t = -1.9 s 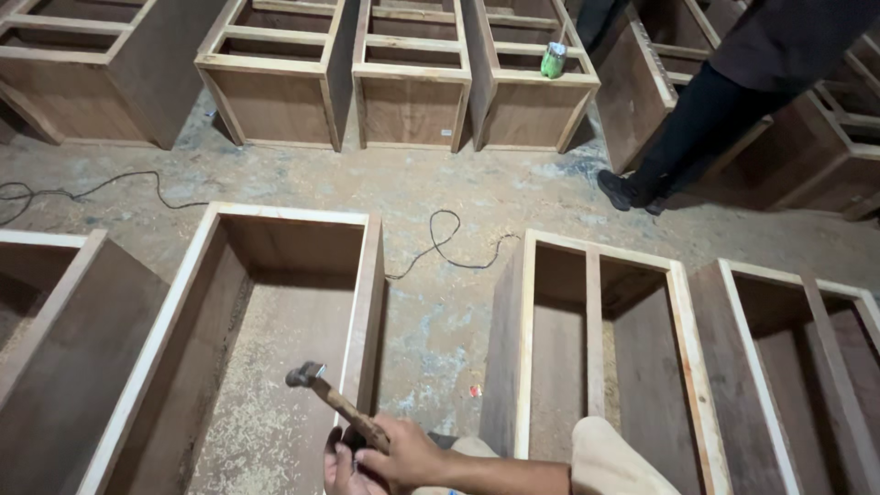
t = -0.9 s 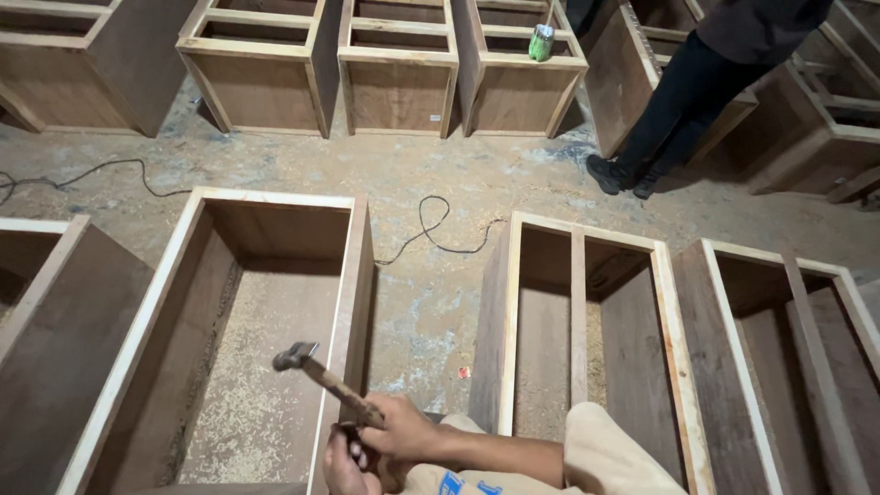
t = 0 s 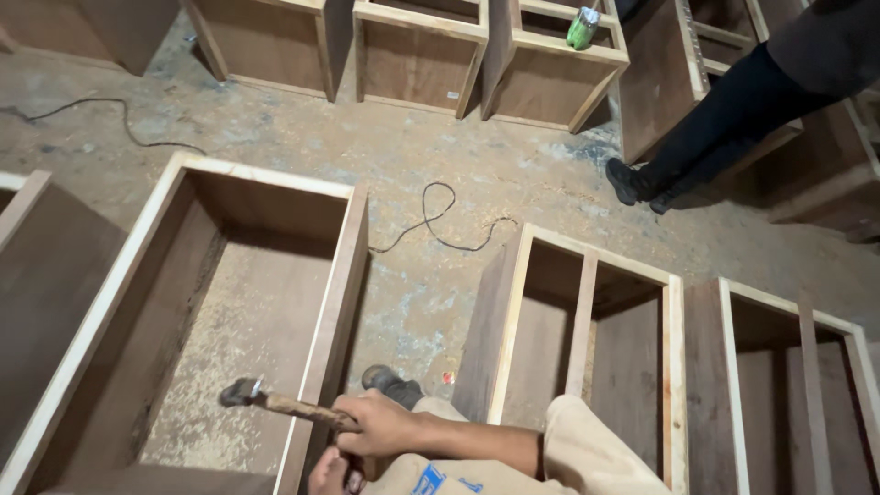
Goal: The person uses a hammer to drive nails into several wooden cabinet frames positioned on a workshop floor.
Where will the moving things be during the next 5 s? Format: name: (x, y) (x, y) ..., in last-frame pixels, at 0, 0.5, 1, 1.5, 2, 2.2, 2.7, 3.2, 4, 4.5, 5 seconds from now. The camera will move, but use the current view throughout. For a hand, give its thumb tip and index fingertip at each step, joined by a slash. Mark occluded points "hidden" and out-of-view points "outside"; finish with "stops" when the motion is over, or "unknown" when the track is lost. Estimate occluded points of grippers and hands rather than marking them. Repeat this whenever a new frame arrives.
hammer with wooden handle: (291, 407) (316, 393) (307, 417) (297, 450) outside outside outside outside (277, 457) (264, 452) (285, 439)
bunch of small metal nails: hidden hidden hidden hidden hidden hidden hidden outside (345, 464) hidden hidden
left hand: (345, 443)/(359, 433) (384, 423)/(377, 412) (364, 442)/(364, 440) outside outside outside outside outside (339, 481)/(329, 479) (340, 448)/(336, 449) outside
right hand: (340, 438)/(342, 423) (366, 405)/(351, 399) (356, 402)/(347, 408) (348, 450)/(346, 440) outside/(323, 488) outside/(318, 492) outside outside/(321, 488) (340, 458)/(328, 451) (327, 451)/(316, 443) (337, 434)/(334, 424)

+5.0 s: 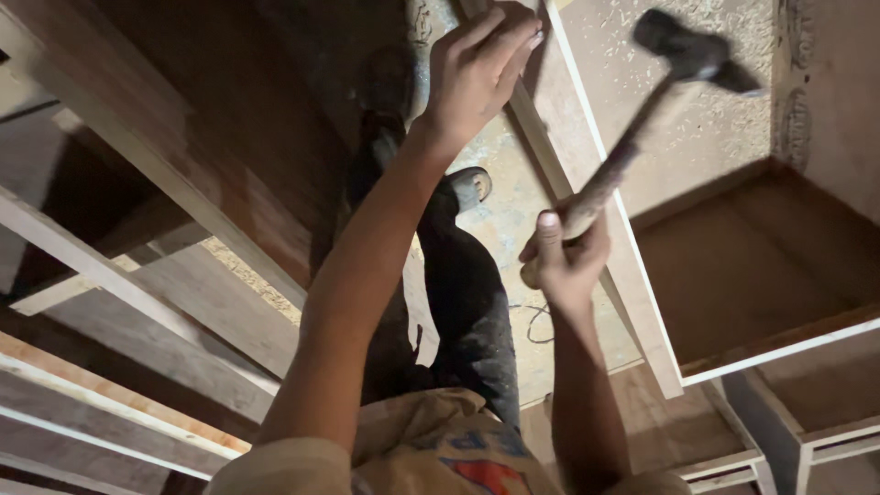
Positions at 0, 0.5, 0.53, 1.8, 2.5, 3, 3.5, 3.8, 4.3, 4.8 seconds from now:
hammer with wooden handle: (630, 144) (592, 173) (591, 175) (644, 218) (654, 205) (598, 239) (622, 290) (622, 256) (669, 261) (716, 299)
bunch of small metal nails: hidden hidden hidden (538, 215) hidden hidden hidden hidden (573, 265) hidden
left hand: (530, 42)/(527, 25) (536, 78)/(540, 68) (536, 76)/(539, 67) (532, 199)/(552, 196) (557, 246)/(571, 244) (580, 176)/(585, 172) (584, 176)/(583, 173) (577, 171)/(581, 160) (570, 248)/(582, 238) (605, 308)/(606, 298)
right hand: (546, 213)/(558, 212) (532, 224)/(536, 224) (529, 224)/(534, 225) (548, 252)/(563, 252) (576, 260)/(593, 267) (547, 291)/(547, 287) (562, 298)/(559, 297) (559, 287)/(563, 291) (573, 276)/(589, 279) (624, 311)/(636, 314)

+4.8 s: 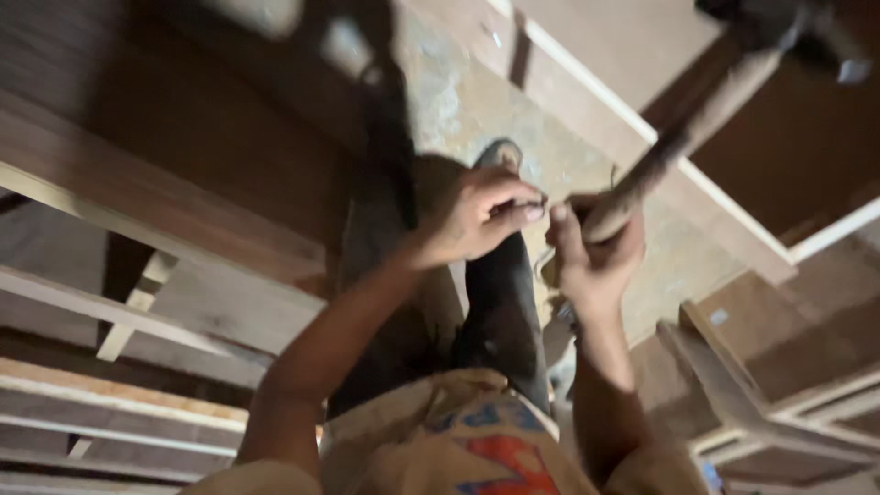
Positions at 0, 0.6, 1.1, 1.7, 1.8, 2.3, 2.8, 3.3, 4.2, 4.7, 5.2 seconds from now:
hammer with wooden handle: (674, 144) (665, 204) (638, 223) (645, 206) (706, 262) (701, 233) (700, 258) (694, 282) (723, 298) (671, 272) (672, 256)
bunch of small metal nails: hidden hidden hidden hidden hidden (607, 242) (627, 263) (599, 264) hidden hidden hidden
left hand: (538, 208)/(537, 196) (596, 154)/(604, 145) (600, 142)/(605, 136) (601, 139)/(599, 130) (577, 143)/(574, 131) (603, 227)/(613, 219) (622, 249)/(633, 248) (596, 239)/(599, 252) (692, 215)/(700, 209) (689, 202)/(695, 200) (694, 199)/(697, 197)
right hand: (560, 204)/(580, 202) (603, 267)/(609, 262) (595, 271)/(594, 267) (607, 266)/(609, 265) (613, 281)/(611, 289) (605, 263)/(627, 260) (619, 279)/(637, 281) (620, 292)/(638, 291) (655, 301)/(664, 303) (626, 301)/(619, 300) (638, 295)/(632, 299)

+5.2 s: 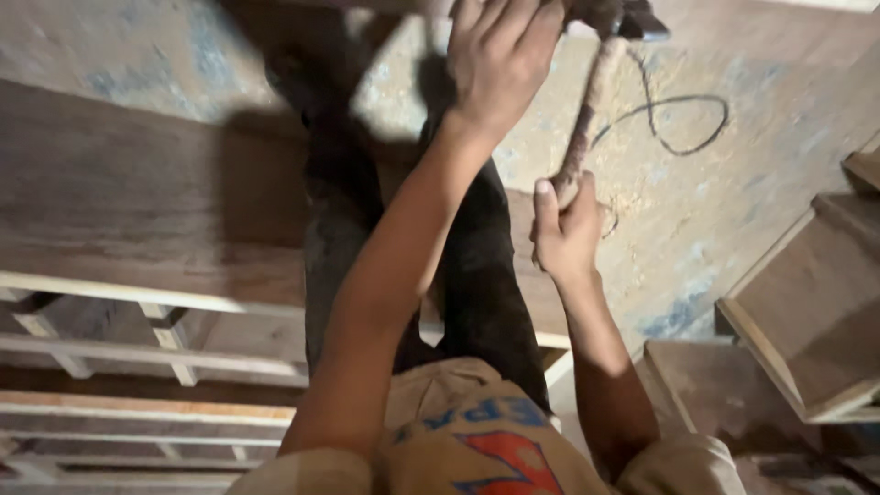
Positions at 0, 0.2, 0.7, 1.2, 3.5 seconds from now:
hammer with wooden handle: (588, 113) (689, 171) (683, 140) (716, 160) (759, 200)
bunch of small metal nails: hidden hidden (540, 146) (580, 157) hidden
left hand: (564, 7)/(561, 1) (563, 23)/(553, 13) (530, 119)/(542, 111) (581, 133)/(596, 132) unknown
right hand: (555, 189)/(558, 198) (571, 206)/(570, 215) (553, 187)/(588, 182) (591, 195)/(626, 196) (655, 204)/(663, 209)

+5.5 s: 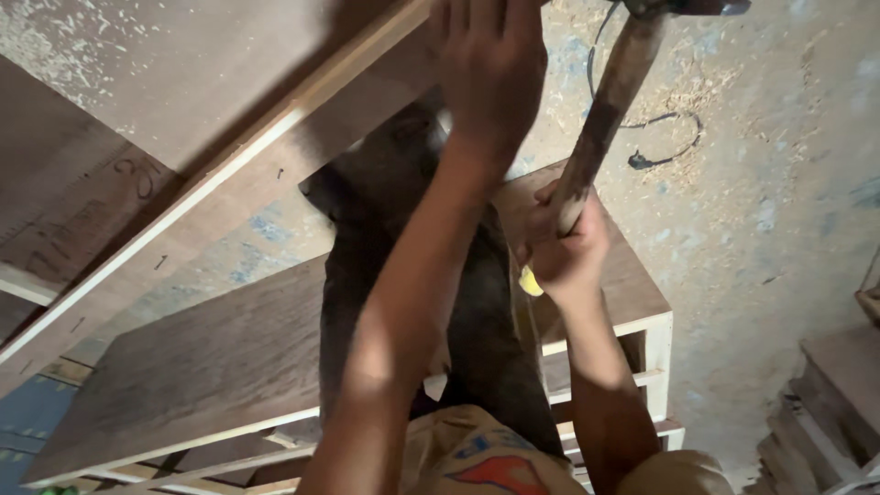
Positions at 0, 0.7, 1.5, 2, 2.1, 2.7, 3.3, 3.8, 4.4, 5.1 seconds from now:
hammer with wooden handle: (605, 117) (587, 93) (520, 240) (424, 315) (415, 358) (138, 247) outside outside outside outside
long thin wooden strip: (220, 206) (220, 206) (220, 206) (220, 206) (220, 206) (220, 206) (220, 206) (55, 224) (34, 225) (13, 277)
left hand: outside outside (389, 228)/(396, 250) (286, 251)/(307, 258) (234, 298)/(266, 298) (191, 358)/(208, 339) (32, 385)/(49, 379) outside outside outside
right hand: (542, 213)/(544, 202) (556, 187)/(558, 186) (484, 244)/(488, 243) (430, 338)/(444, 341) (394, 356)/(402, 355) (153, 269)/(180, 261) outside outside outside outside

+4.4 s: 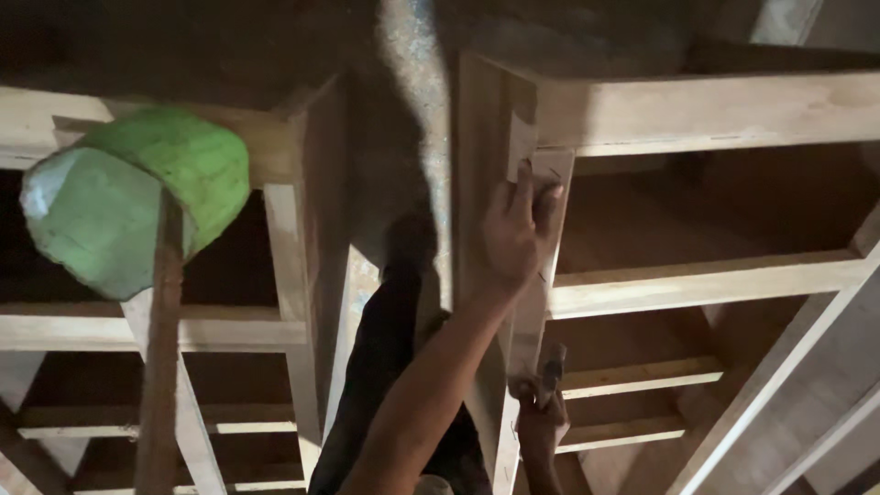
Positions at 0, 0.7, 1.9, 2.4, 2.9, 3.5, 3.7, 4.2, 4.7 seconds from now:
hammer with wooden handle: (547, 385) (566, 386) hidden hidden hidden (579, 204) (681, 262) (572, 201) (658, 241)
long thin wooden strip: (523, 364) (521, 353) hidden hidden hidden (516, 337) stops
right hand: (524, 385)/(531, 377) (548, 369)/(552, 366) unknown

